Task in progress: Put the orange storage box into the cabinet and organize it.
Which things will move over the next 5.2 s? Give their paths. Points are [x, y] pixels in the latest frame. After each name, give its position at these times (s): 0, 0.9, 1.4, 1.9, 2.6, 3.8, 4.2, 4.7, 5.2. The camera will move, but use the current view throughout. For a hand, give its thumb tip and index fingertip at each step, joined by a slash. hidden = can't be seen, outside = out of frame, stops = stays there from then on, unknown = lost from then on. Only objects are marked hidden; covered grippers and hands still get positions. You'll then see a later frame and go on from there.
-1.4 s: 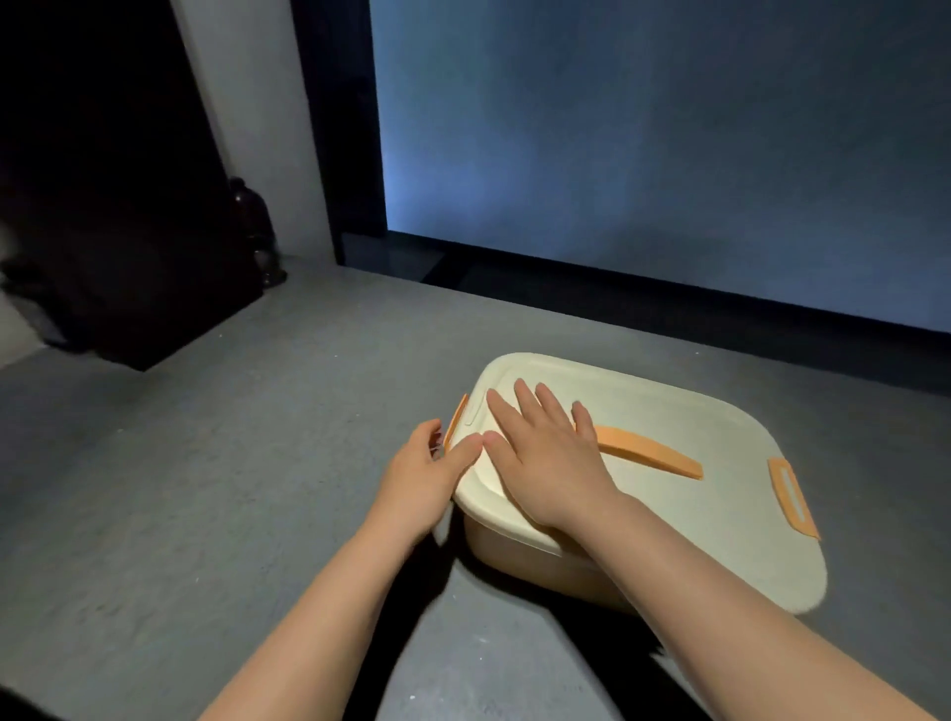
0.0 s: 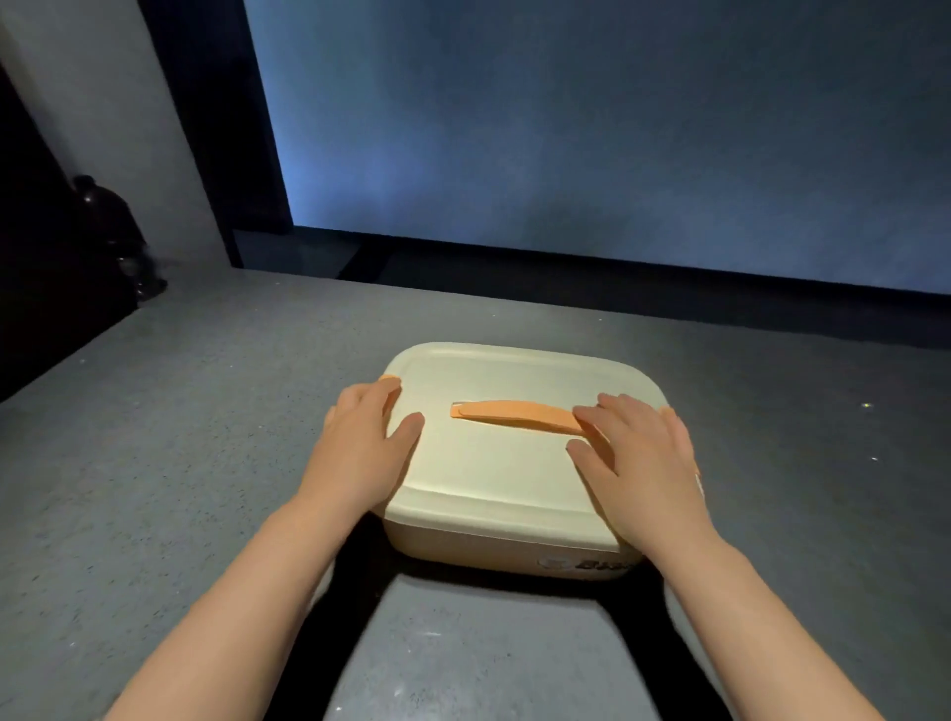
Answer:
orange storage box with cream lid: [528, 453] [394, 485] hidden hidden hidden hidden hidden hidden hidden
left hand: [414, 412]/[397, 378] [257, 485]/[196, 452] unknown
right hand: [574, 434]/[571, 403] [505, 438]/[527, 378] outside unknown

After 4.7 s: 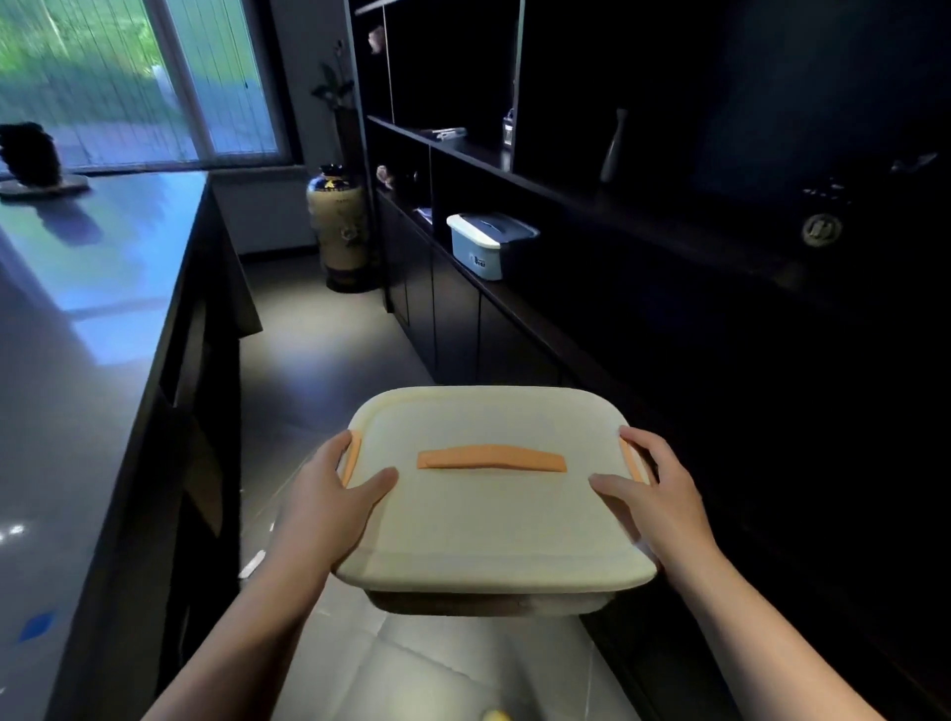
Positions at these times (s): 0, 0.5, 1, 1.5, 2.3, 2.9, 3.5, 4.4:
orange storage box with cream lid: [490, 491] [461, 338] [440, 284] [497, 270] [516, 244] [528, 241] [536, 242] [522, 231]
left hand: [392, 466]/[350, 425] [402, 333]/[375, 313] [408, 279]/[393, 264] [480, 266]/[477, 252] [497, 264]/[507, 267] [517, 253]/[516, 262] [517, 259]/[521, 265] [461, 231]/[468, 230]
right hand: [592, 481]/[616, 432] [525, 347]/[545, 317] [492, 310]/[513, 290] [539, 301]/[561, 285] [498, 276]/[518, 277] [516, 263]/[538, 270] [529, 263]/[551, 261] [467, 242]/[474, 236]

